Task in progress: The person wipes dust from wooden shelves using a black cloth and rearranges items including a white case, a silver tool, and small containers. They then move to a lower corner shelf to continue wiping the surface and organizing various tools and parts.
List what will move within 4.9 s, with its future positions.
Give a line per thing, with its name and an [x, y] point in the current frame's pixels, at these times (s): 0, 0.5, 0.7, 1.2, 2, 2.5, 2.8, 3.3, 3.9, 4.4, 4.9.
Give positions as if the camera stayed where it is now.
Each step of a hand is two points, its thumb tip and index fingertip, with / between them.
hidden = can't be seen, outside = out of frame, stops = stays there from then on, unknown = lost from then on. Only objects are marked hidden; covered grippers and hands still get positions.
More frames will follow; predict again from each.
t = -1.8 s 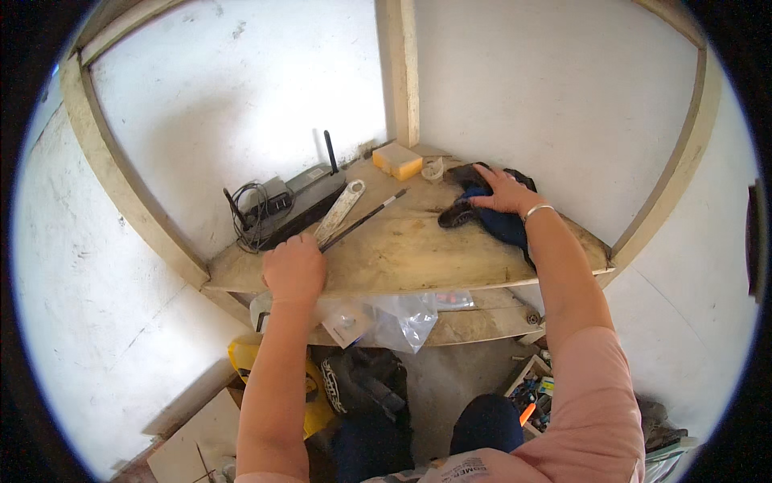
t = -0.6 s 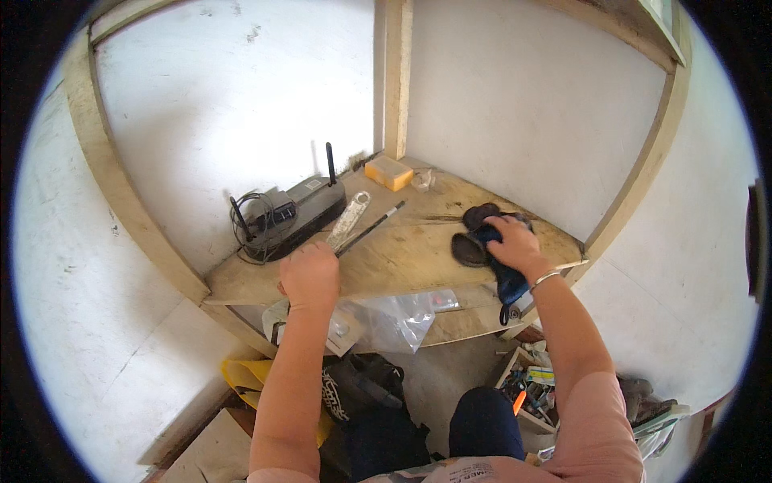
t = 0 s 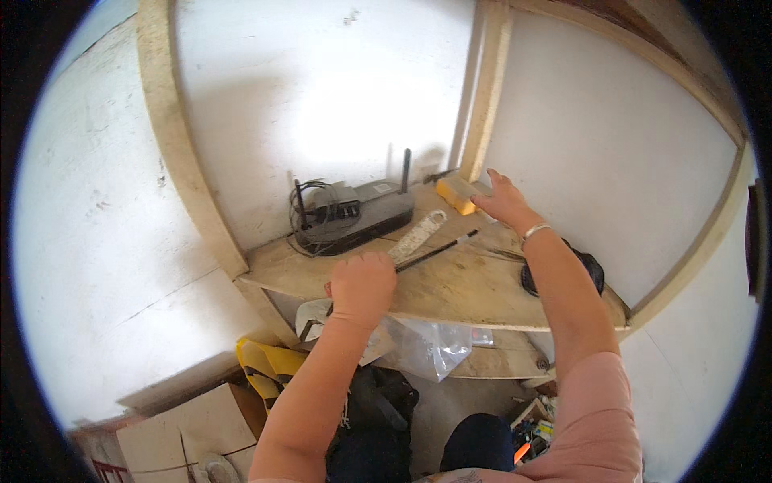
black and blue cloth: [567, 273] [567, 273] [567, 273] [576, 282] [510, 208] [495, 211] [514, 205] [453, 195] [554, 249] [528, 233] [483, 209]
yellow plastic case: [457, 193] [496, 195] [499, 259] [487, 276] stops
left hand: [378, 273]/[376, 273] [378, 279]/[378, 273] [378, 272]/[377, 268] [379, 272]/[371, 268] [372, 279]/[367, 275] [372, 280]/[367, 276] [380, 281]/[373, 273] [375, 287]/[367, 280] [373, 278]/[371, 276] [371, 280]/[370, 277] [382, 288]/[368, 278]
right hand: [476, 200]/[491, 175] [506, 215]/[513, 186] [507, 284]/[516, 240] [551, 284]/[559, 252] [501, 197]/[491, 178] [467, 208]/[460, 197] [497, 199]/[495, 187] [434, 195]/[429, 179] [544, 251]/[544, 232] [516, 230]/[517, 214] [468, 204]/[464, 189]

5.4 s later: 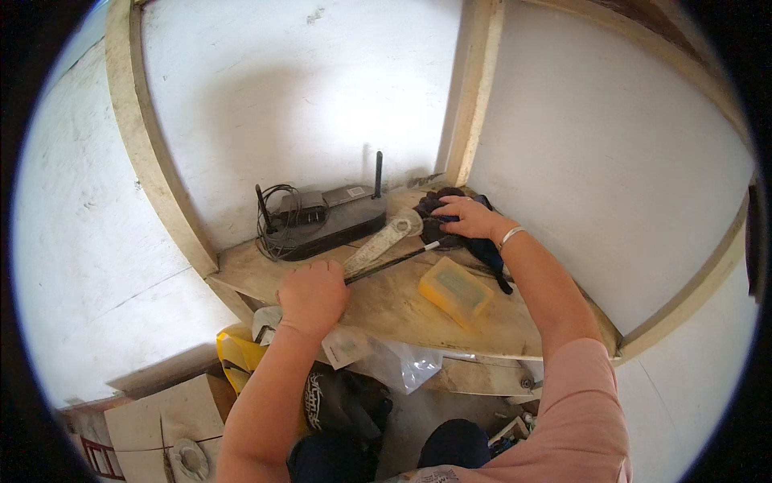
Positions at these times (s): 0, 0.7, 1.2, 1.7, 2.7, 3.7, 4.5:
black and blue cloth: [463, 229] [550, 318] [493, 230] [436, 206] [507, 258] [561, 333] [564, 329]
silver adjustable wrench: [338, 272] [340, 270] [345, 277] [335, 281] [332, 265] [377, 227] [469, 227]
thin black rod: [388, 263] [385, 264] [391, 264] [387, 264] [394, 263] [485, 255] [532, 257]
left hand: [338, 290]/[328, 282] [335, 281]/[331, 279] [349, 295]/[334, 281] [343, 298]/[327, 285] [341, 285]/[326, 272] [383, 249]/[381, 235] [471, 231]/[471, 226]
right hand: [442, 230]/[433, 214] [537, 332]/[532, 308] [476, 221]/[477, 205] [406, 205]/[399, 193] [490, 274]/[487, 250] [546, 339]/[554, 325] [545, 343]/[552, 331]

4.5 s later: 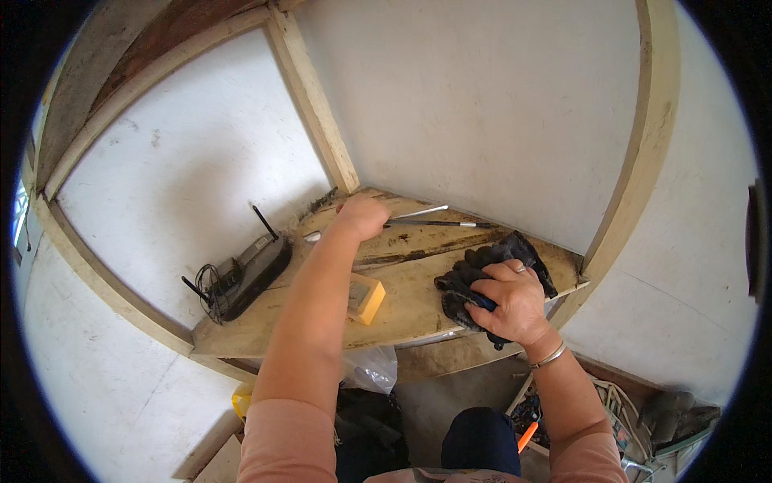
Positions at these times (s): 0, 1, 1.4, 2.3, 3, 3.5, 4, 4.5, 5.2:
black and blue cloth: [492, 283] [493, 285] [491, 286] [493, 282] [493, 286] [494, 284] [399, 274] [348, 277] [348, 277]
yellow plastic case: [361, 297] [361, 297] [361, 297] [361, 297] [361, 297] [304, 299] [265, 322] stops
thin black rod: [432, 223] [402, 226] [379, 226] stops
small clear plastic packet: [285, 232] [285, 232] [285, 232] [285, 232] [285, 232] [285, 232] [285, 232] [285, 232] [314, 216]
left hand: [375, 225]/[375, 220] [354, 239]/[351, 225] [344, 239]/[345, 227] [378, 225]/[380, 217] [360, 286]/[370, 250] [315, 323]/[301, 280] [279, 337]/[258, 306] stops
right hand: [474, 306]/[479, 290] [478, 304]/[481, 286] [479, 304]/[481, 284] [481, 305]/[484, 286] [482, 301]/[485, 282] [481, 282]/[490, 248] [391, 279]/[389, 245] [311, 230]/[309, 210] [321, 208]/[314, 205]

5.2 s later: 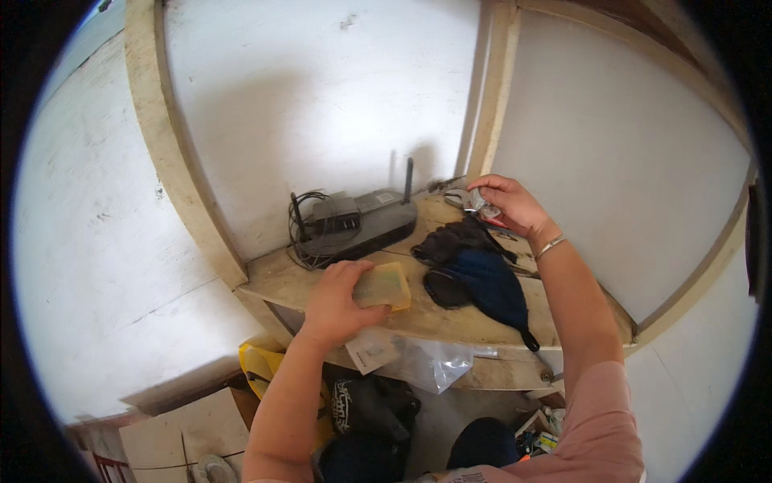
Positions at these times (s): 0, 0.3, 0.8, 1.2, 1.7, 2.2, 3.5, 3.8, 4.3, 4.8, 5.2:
black and blue cloth: [473, 273] [473, 273] [473, 273] [473, 273] [473, 273] [463, 257] [463, 293] [460, 292] [477, 308] [448, 294] [450, 292]
yellow plastic case: [381, 287] [376, 284] [372, 279] [378, 278] [401, 289] [402, 295] [408, 299] [393, 283] [516, 315] [615, 307] [622, 315]
small clear plastic packet: [480, 202] [518, 228] [579, 305] [582, 314] [572, 263] [540, 274] [540, 274] [540, 274] [540, 274] [540, 274] [533, 265]
left hand: [381, 308]/[368, 266] [380, 305]/[366, 264] [375, 302]/[363, 260] [375, 309]/[370, 254] [393, 318]/[385, 259] [387, 328]/[365, 274] [410, 318]/[374, 282] [380, 300]/[372, 275] [497, 335]/[484, 272] [478, 319]/[472, 282] [476, 316]/[474, 280]
right hand: [477, 196]/[468, 190] [518, 227]/[509, 210] [572, 310]/[587, 296] [581, 321]/[584, 300] [566, 273]/[571, 249] [471, 285]/[485, 256] [442, 276]/[449, 263] [444, 290]/[447, 267] [516, 344]/[522, 291] [610, 322]/[628, 303] [533, 270]/[536, 252]

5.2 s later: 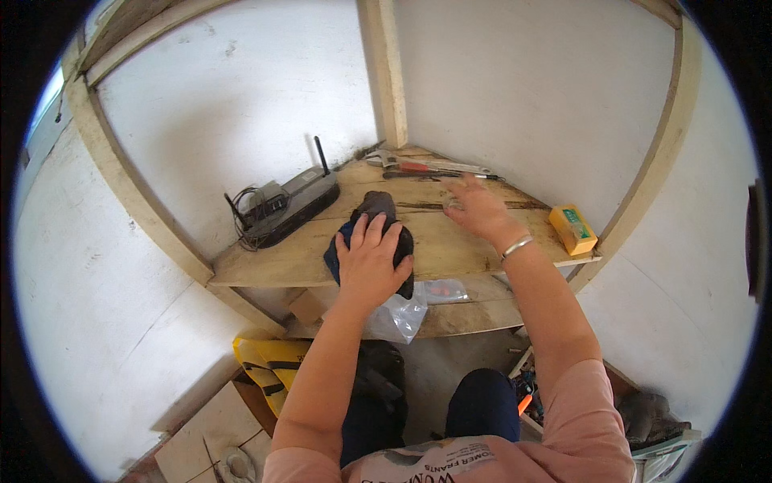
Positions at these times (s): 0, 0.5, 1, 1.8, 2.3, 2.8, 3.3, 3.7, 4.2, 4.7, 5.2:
black and blue cloth: [372, 242] [407, 234] [355, 214] [346, 231] [346, 231] [346, 231] [346, 231] [344, 229] [387, 212] [398, 210] [366, 187]
small clear plastic packet: [456, 199] [532, 210] stops
black router with power adapter: [288, 208] [288, 208] [288, 208] [296, 205] [281, 226] [275, 246] [273, 259] [271, 271] [231, 344] [242, 410] [255, 412]
left hand: [405, 259]/[394, 226] [447, 239]/[446, 223] [372, 216]/[367, 203] [257, 218]/[248, 216] [242, 246]/[232, 243] [246, 273]/[218, 278] [257, 284]/[229, 291] [249, 312]/[227, 296] [221, 402]/[197, 373] [244, 452]/[223, 437] [254, 452]/[233, 435]
right hand: [458, 205]/[459, 187] [486, 217]/[494, 196] [480, 227]/[484, 215] [478, 230]/[482, 222] [479, 229]/[481, 221] [479, 226]/[482, 220] [450, 213]/[457, 198] [334, 239]/[351, 196] [396, 208]/[396, 179] [386, 210]/[391, 177] [348, 187]/[355, 157]

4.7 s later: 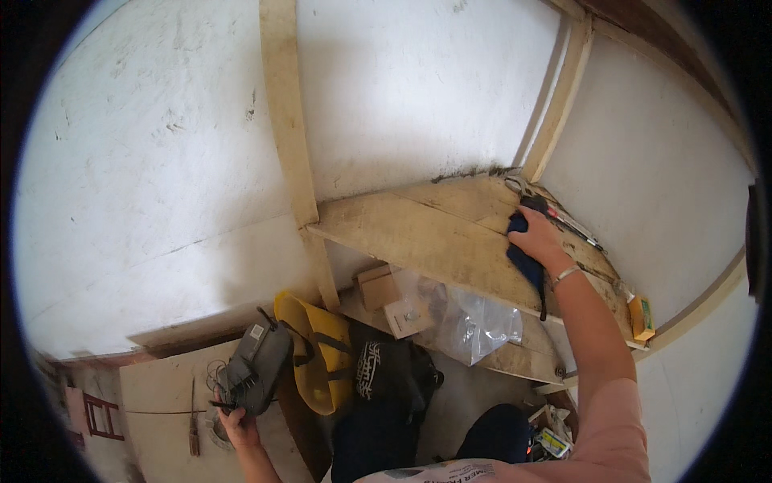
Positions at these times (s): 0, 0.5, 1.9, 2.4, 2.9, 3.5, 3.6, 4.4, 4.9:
black and blue cloth: [527, 242] [502, 206] [491, 200] [368, 229] [456, 208] [426, 208] [434, 217] [500, 199] [386, 226]
black router with power adapter: [255, 366] [268, 373] stops
left hand: [241, 413]/[220, 385] [252, 416]/[231, 388] stops
right hand: [512, 236]/[522, 207] [482, 197]/[493, 171] [492, 190]/[494, 175] [348, 218]/[334, 200] [442, 200]/[431, 183] [421, 198]/[420, 190] [417, 199]/[419, 190] [506, 178]/[504, 163] [362, 209]/[353, 190]

